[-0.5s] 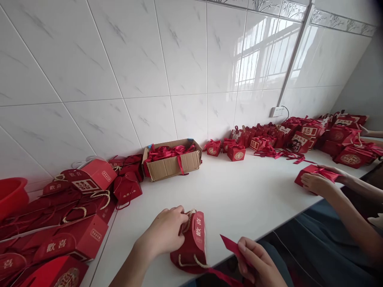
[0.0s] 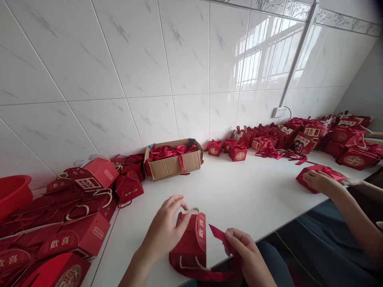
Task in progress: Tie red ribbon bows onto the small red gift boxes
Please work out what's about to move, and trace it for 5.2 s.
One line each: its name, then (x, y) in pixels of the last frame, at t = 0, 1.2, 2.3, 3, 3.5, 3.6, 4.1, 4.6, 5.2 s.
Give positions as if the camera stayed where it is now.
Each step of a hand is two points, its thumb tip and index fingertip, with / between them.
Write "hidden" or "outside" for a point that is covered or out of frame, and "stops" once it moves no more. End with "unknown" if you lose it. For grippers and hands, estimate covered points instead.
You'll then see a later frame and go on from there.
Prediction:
red satin ribbon: (221, 275) (213, 268) (190, 251) (184, 247) (183, 246) (183, 246) (179, 239) (168, 230) (207, 244)
left hand: (188, 211)/(188, 212) (188, 209)/(191, 211) (167, 231)/(170, 219) (167, 233)/(170, 220) (165, 233)/(170, 222) (166, 234)/(170, 222) (168, 236)/(171, 220) (161, 230)/(162, 230) (175, 225)/(174, 239)
right hand: (226, 230)/(229, 248) (198, 219)/(194, 221) (183, 235)/(181, 243) (182, 236)/(182, 245) (183, 238)/(182, 246) (183, 237)/(182, 245) (179, 230)/(179, 242) (190, 222)/(187, 216) (207, 233)/(208, 252)

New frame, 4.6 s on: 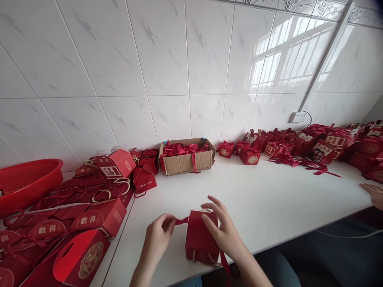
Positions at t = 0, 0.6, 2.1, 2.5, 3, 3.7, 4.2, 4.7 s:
red satin ribbon: (181, 222) (220, 239) (218, 224) (215, 216) (215, 216) (213, 218) (213, 216) (204, 190)
left hand: (175, 221)/(176, 221) (190, 218)/(188, 231) (174, 226)/(181, 234) (154, 215)/(156, 205) (171, 189)/(172, 179) (185, 186)/(185, 182) (191, 187)/(187, 181) (202, 192)/(199, 175)
right hand: (205, 216)/(202, 211) (221, 229)/(221, 248) (226, 227)/(220, 230) (245, 205)/(242, 203) (228, 191)/(225, 196) (217, 191)/(215, 193) (215, 187)/(211, 187) (211, 187)/(208, 202)

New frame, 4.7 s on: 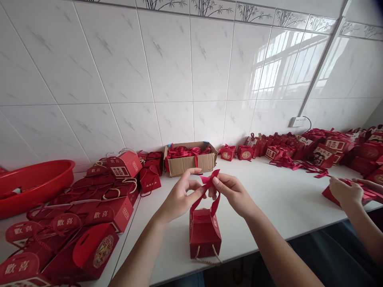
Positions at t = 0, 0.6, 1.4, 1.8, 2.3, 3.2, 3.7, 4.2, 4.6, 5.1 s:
red satin ribbon: (208, 183) (201, 188) (203, 218) (202, 218) (204, 219) (204, 218) (204, 217) (207, 208) (203, 214) (203, 217)
left hand: (206, 185)/(203, 172) (195, 180)/(197, 174) (179, 219)/(178, 216) (195, 219)/(189, 218) (198, 219)/(191, 225) (203, 221)/(195, 223) (190, 213)/(187, 218) (206, 196)/(206, 194) (198, 218)/(196, 221) (196, 220)/(198, 221)
right hand: (214, 180)/(211, 194) (211, 191)/(202, 191) (237, 211)/(235, 205) (210, 226)/(210, 216) (212, 219)/(217, 219) (209, 212)/(202, 214) (208, 214)/(206, 214) (205, 219)/(207, 230) (205, 214)/(206, 218) (206, 220)/(200, 220)

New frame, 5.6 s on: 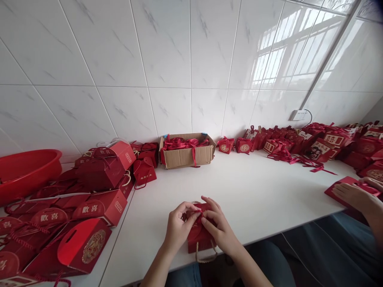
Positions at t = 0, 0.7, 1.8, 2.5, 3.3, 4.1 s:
red gift box with cream rope handles: (200, 230) (200, 237) (199, 236) (199, 236) (200, 235) (204, 236)
red satin ribbon: (200, 217) (203, 225) (201, 234) (201, 236) (203, 237) (200, 231)
left hand: (197, 211)/(196, 212) (195, 220)/(201, 221) (192, 222)/(194, 226) (194, 232)/(193, 232) (196, 216)/(194, 222) (205, 221)/(195, 229)
right hand: (202, 217)/(200, 225) (211, 218)/(204, 211) (211, 222)/(194, 225) (209, 226)/(195, 232) (210, 226)/(195, 234) (219, 206)/(224, 208)

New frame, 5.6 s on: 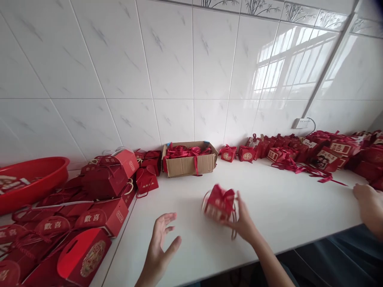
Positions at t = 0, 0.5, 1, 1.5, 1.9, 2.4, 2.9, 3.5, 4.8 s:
red gift box with cream rope handles: (219, 205) (233, 158) stops
red satin ribbon: (223, 195) (233, 150) stops
red gift box with red cord handles: (105, 179) (105, 179) (142, 178) (200, 205) (200, 205) (200, 205) (202, 206) (211, 229) (212, 228)
red satin ribbon: (196, 163) (196, 163) (196, 163) (196, 163) (199, 162) (219, 210) (224, 216) (230, 224) (221, 211)
left hand: (178, 235)/(173, 218) (124, 184)/(94, 182) (144, 184)/(115, 173) (194, 177)/(190, 176) (204, 165)/(204, 165) unknown
right hand: (224, 224)/(235, 196) (229, 224)/(230, 213) (228, 223)/(230, 212) (229, 221)/(230, 211) (230, 220)/(230, 209) (226, 265)/(217, 255) unknown

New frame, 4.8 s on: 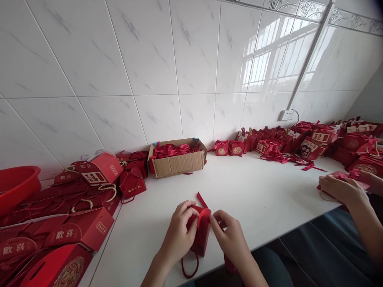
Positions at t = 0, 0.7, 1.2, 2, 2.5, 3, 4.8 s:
red gift box with red cord handles: (199, 230) (195, 230) (193, 236) (197, 238) (198, 235) stops
red satin ribbon: (208, 212) (218, 217) (184, 218) (184, 222) (173, 225) (210, 227) (216, 219)
left hand: (197, 217)/(200, 220) (186, 223)/(185, 220) (175, 218)/(177, 215) (180, 215)/(183, 224) (147, 229)/(148, 231) (188, 218)/(182, 232) (163, 205)/(165, 201)
right hand: (210, 215)/(210, 223) (237, 199)/(233, 205) (189, 214)/(192, 225) (190, 215)/(192, 227) (216, 218)/(211, 211) (217, 223)/(226, 238) (256, 200)/(249, 197)

